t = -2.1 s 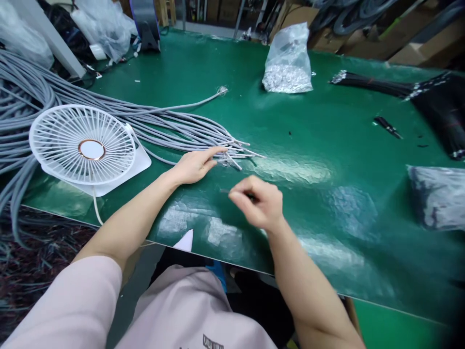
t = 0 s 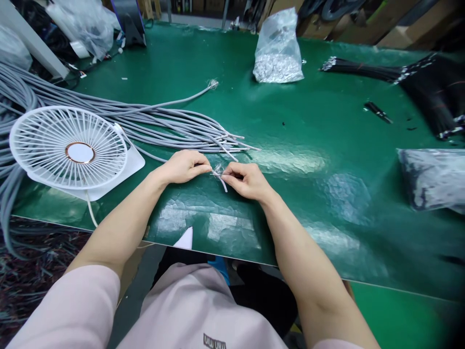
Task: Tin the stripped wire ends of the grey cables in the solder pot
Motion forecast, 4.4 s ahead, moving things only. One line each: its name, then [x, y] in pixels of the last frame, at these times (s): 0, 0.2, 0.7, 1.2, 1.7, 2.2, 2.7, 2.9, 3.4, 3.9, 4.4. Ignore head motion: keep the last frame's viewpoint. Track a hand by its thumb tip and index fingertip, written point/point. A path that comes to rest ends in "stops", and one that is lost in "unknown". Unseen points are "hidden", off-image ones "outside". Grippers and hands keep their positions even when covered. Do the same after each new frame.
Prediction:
grey cable with stripped end: [161, 160] [161, 161] [158, 160] [166, 155] [167, 153] [166, 154] [166, 156] [165, 159] [168, 164] [161, 160] [160, 159]
thin black-handled pick tool: [234, 175] [234, 180] [249, 167] [245, 173] [241, 174] [238, 172] [238, 175] [233, 180] [222, 188] [236, 175] [254, 167]
left hand: [211, 168]/[209, 172] [210, 162]/[208, 166] [211, 160]/[209, 168] [214, 168]/[215, 168] [213, 169]/[213, 168] [213, 169]/[214, 168] [213, 167]/[215, 167] [213, 164]/[214, 166] [210, 161]/[208, 165] [209, 160]/[209, 163] [210, 161]/[207, 169]
right hand: [223, 176]/[226, 181] [222, 188]/[227, 193] [239, 167]/[239, 174] [236, 172]/[238, 179] [233, 173]/[234, 179] [227, 173]/[231, 178] [226, 174]/[230, 180] [225, 180]/[226, 185] [207, 202]/[206, 208] [227, 173]/[226, 178] [241, 165]/[240, 172]

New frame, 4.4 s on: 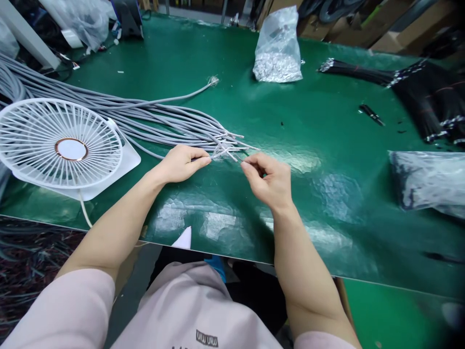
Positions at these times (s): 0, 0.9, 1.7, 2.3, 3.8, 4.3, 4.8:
grey cable with stripped end: [158, 157] [163, 157] [168, 153] [171, 155] [167, 147] stops
thin black-handled pick tool: [254, 167] [242, 161] [243, 161] [243, 159] [235, 160] hidden hidden
left hand: [210, 160]/[207, 168] [212, 163]/[209, 164] [219, 163]/[214, 164] [219, 167]/[214, 169] [212, 166]/[211, 165] stops
right hand: [241, 164]/[240, 171] [217, 163]/[221, 163] [221, 163]/[222, 157] [221, 160]/[221, 166] [245, 168]/[232, 159] [231, 172]/[221, 167] [226, 172]/[216, 168]

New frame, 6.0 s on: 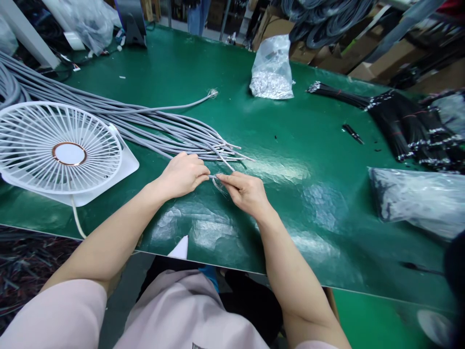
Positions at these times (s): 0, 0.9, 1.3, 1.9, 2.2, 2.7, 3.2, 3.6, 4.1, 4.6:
grey cable with stripped end: [167, 157] [169, 161] [174, 163] [172, 170] [162, 163] [151, 159] [145, 158] [148, 151] [156, 158] [150, 155]
thin black-handled pick tool: hidden [227, 175] hidden hidden hidden [231, 168] [222, 175] [223, 185] [222, 187] [225, 182]
left hand: [209, 177]/[207, 176] [210, 178]/[213, 176] [219, 181]/[219, 182] [223, 184]/[222, 186] [217, 165]/[212, 171] [204, 139]/[197, 148] [201, 149]/[196, 144] [197, 147]/[197, 139] [216, 159]/[209, 158] [204, 144]/[194, 149]
right hand: [223, 180]/[215, 177] [222, 176]/[214, 170] [226, 173]/[216, 167] [225, 176]/[213, 171] [220, 174]/[213, 174] [223, 171]/[213, 164] [208, 157]/[210, 161] [224, 156]/[225, 157] [225, 158]/[226, 158] [217, 161]/[215, 155]

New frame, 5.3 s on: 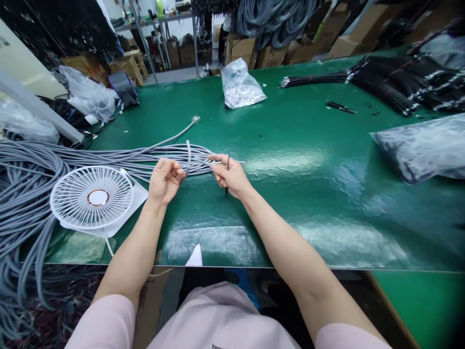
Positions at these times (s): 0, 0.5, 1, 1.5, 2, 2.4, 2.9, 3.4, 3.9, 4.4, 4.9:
grey cable with stripped end: [146, 179] [159, 182] [186, 120] [182, 134] stops
grey cable with stripped end: hidden hidden hidden hidden hidden [193, 170] [166, 188] [161, 185] [160, 187] [188, 142] [194, 156]
thin black-handled pick tool: [227, 173] [244, 167] [259, 162] [245, 165] [242, 165] [239, 165] [225, 173] [226, 172] [237, 167] [242, 165] [242, 166]
left hand: [173, 159]/[173, 168] [202, 181]/[203, 175] [198, 124]/[191, 108] [198, 255]/[206, 249] [192, 187]/[193, 183] [192, 172]/[192, 172] [204, 183]/[200, 189] [202, 180]/[202, 185] [197, 176]/[200, 177] [191, 144]/[192, 138] [208, 177]/[205, 172]
right hand: [208, 169]/[206, 162] [211, 169]/[216, 181] [252, 158]/[252, 165] [246, 163]/[241, 170] [246, 165]/[236, 167] [243, 166]/[235, 166] [228, 179]/[217, 174] [231, 175]/[221, 171] [241, 169]/[233, 167] stops

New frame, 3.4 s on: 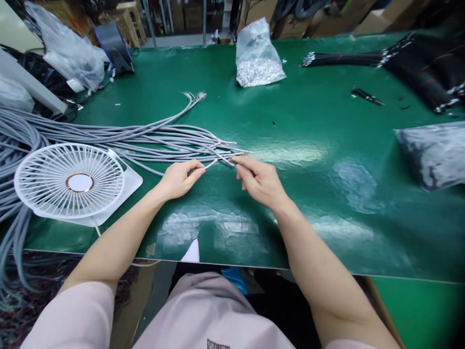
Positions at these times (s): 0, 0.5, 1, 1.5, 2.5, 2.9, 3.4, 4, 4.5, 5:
grey cable with stripped end: [157, 173] [155, 175] [191, 121] [197, 140] stops
grey cable with stripped end: hidden hidden hidden [175, 161] [162, 181] stops
thin black-handled pick tool: [234, 162] [245, 156] [252, 154] [251, 156] [240, 159] [239, 158] [233, 167] [220, 189] [231, 172] [210, 201]
left hand: [205, 170]/[204, 174] [199, 164]/[202, 165] [195, 125]/[195, 117] [211, 165]/[208, 160] [211, 174]/[214, 174] [210, 174]/[214, 174] [210, 172]/[213, 170] [213, 175]/[216, 175] [211, 171]/[213, 174] [209, 173]/[214, 170]
right hand: [239, 166]/[228, 160] [251, 159]/[241, 156] [254, 158]/[243, 156] [253, 157]/[242, 156] [244, 165]/[235, 160] [244, 165]/[234, 159] [240, 171]/[229, 165] [226, 185]/[215, 187] [233, 174]/[222, 174] [218, 194]/[213, 201]

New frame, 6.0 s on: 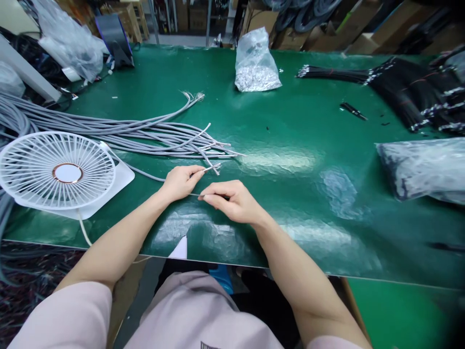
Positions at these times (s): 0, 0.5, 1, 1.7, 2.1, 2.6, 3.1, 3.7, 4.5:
thin black-handled pick tool: [202, 196] [237, 173] [237, 173] [226, 178] [238, 173] [232, 175] [220, 179] [223, 175] [220, 174]
right hand: [207, 190]/[204, 197] [238, 172]/[234, 180] [237, 174]/[234, 181] [219, 179]/[217, 188] [239, 174]/[236, 182] [232, 176]/[230, 184] [220, 182]/[217, 190] [223, 175]/[220, 183] [215, 175]/[213, 183]

